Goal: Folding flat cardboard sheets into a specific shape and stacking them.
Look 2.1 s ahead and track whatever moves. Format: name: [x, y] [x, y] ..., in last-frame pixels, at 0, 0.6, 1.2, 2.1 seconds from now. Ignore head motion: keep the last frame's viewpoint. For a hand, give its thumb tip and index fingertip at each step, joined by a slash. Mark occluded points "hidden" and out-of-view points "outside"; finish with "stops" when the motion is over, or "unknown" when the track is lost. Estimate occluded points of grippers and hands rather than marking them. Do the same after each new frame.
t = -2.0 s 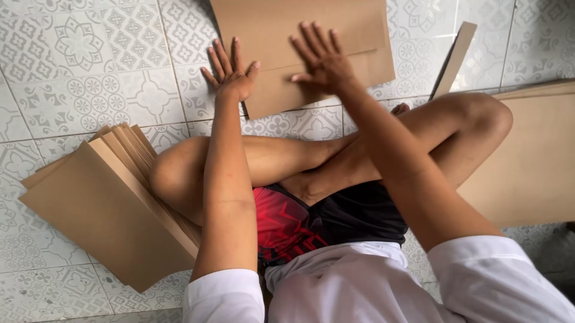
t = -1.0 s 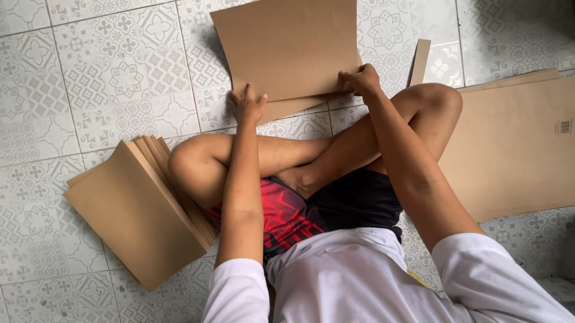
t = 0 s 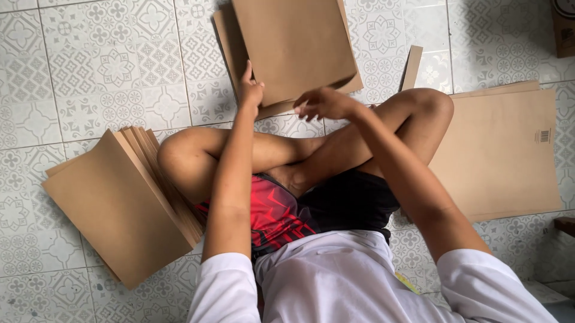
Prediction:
brown cardboard sheet: [293, 40] [291, 52] stops
left hand: [260, 87]/[247, 62] [230, 50]/[251, 23] [214, 50]/[210, 61] [241, 62]/[236, 62]
right hand: [297, 111]/[296, 110] [363, 56]/[382, 15] [349, 41]/[358, 28] [353, 47]/[350, 46]

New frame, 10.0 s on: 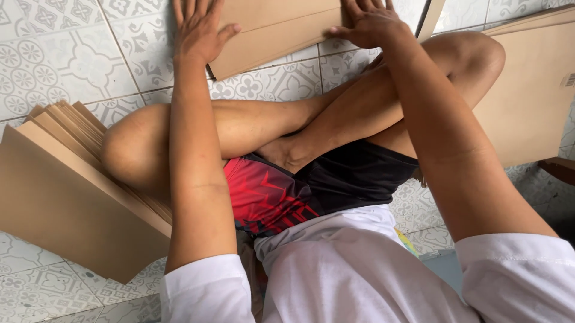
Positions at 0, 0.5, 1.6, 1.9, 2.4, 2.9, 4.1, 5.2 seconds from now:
brown cardboard sheet: [274, 11] [272, 2] outside [272, 1] [273, 1] [269, 6] outside outside
left hand: [240, 24]/outside [220, 26]/outside [231, 22]/outside [232, 28]/[247, 11] [252, 29]/outside [255, 34]/[233, 1] [245, 28]/outside [184, 23]/[179, 15]
right hand: [327, 32]/outside outside outside [307, 14]/outside [301, 29]/outside [299, 27]/outside [328, 13]/outside [369, 9]/outside

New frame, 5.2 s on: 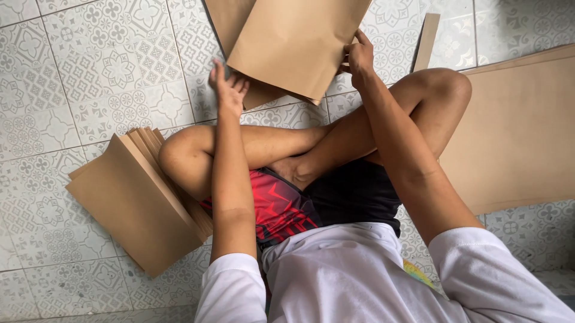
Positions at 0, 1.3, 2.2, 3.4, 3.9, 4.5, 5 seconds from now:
brown cardboard sheet: [301, 31] [117, 235] [109, 221] [107, 206] stops
brown cardboard sheet: [232, 25] [232, 25] [232, 25] [232, 25] [232, 25] [275, 11] outside
left hand: [215, 62]/[218, 64] [97, 279]/[88, 269] [100, 261]/[74, 256] [90, 180]/[63, 170] [225, 67]/[222, 52] [234, 69]/[235, 77] [232, 58]/[225, 57]
right hand: [351, 50]/[355, 29] [141, 207]/[138, 184] [162, 206]/[141, 189] [192, 119]/[180, 108] [342, 40]/[346, 34] [339, 43]/[353, 41] [334, 38]/[347, 22]

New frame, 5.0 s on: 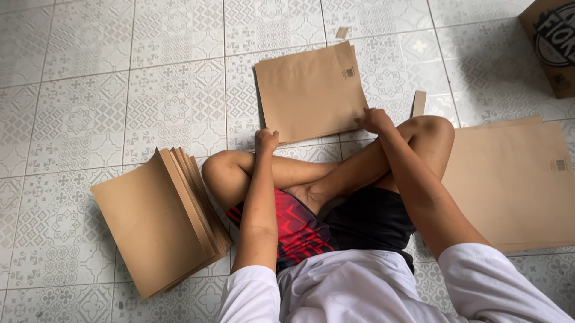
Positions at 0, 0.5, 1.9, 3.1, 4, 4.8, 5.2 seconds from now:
brown cardboard sheet: [311, 93] [310, 86] [308, 99] [314, 116] [319, 112] [316, 129] [316, 130]
left hand: [276, 131]/[270, 133] [273, 122]/[269, 130] [271, 140]/[266, 138] [267, 146]/[264, 132] [269, 153]/[267, 142] [278, 157]/[271, 130] [275, 149]/[269, 130]
right hand: [356, 121]/[365, 112] [355, 119]/[360, 106] [357, 121]/[359, 119] [367, 122]/[364, 114] [352, 130]/[351, 124] [355, 133]/[351, 107] [353, 126]/[348, 107]

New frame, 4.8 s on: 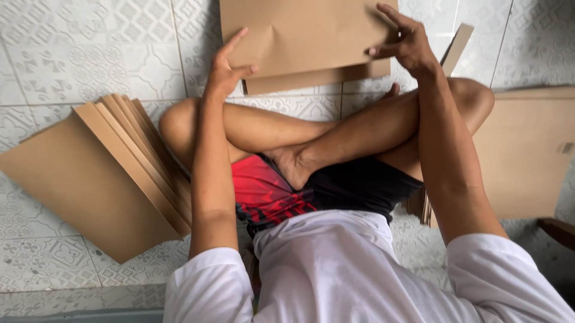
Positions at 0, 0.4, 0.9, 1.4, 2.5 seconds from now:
brown cardboard sheet: [310, 22] [308, 25] [308, 33] [307, 37] [306, 51]
left hand: [257, 75]/[247, 31] [253, 64]/[244, 31] [252, 59]/[244, 33] [248, 62]/[241, 30] [255, 66]/[245, 39]
right hand: [371, 54]/[376, 8] [372, 42]/[373, 8] [369, 36]/[370, 10] [372, 44]/[373, 20] [366, 42]/[380, 33]

